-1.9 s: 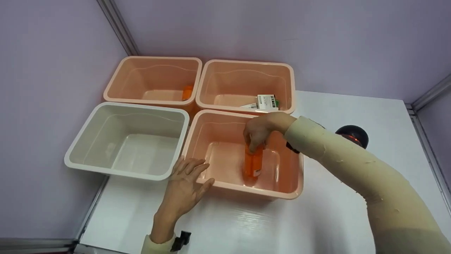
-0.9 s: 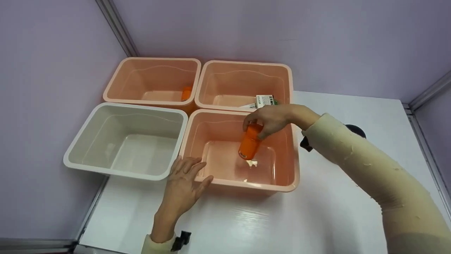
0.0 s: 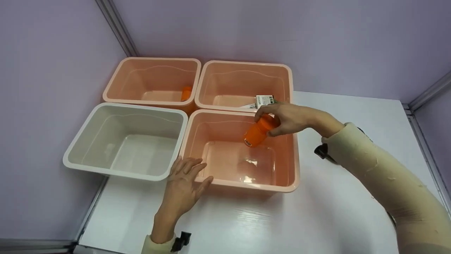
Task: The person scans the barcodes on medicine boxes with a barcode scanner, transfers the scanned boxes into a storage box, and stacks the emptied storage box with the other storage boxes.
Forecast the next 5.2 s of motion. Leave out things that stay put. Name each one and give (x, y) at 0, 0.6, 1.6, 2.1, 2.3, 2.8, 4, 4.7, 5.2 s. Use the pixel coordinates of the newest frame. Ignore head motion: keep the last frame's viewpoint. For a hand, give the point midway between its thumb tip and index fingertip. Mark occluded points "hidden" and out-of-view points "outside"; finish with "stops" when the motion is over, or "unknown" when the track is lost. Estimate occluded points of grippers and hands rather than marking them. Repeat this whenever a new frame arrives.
orange medicine bottle: (260, 131) (268, 127) (301, 119) (325, 122) (331, 125) (345, 137) (350, 148) (344, 140) (332, 127)
right hand: (262, 127) (272, 120) (313, 115) (339, 119) (345, 123) (357, 135) (360, 146) (357, 138) (346, 126)

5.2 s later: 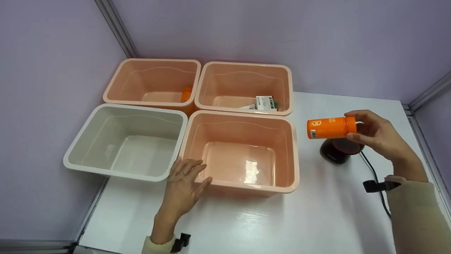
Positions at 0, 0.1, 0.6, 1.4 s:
orange medicine bottle: (331, 128) (328, 126) (311, 119) hidden
right hand: (346, 126) (343, 125) (326, 116) unknown

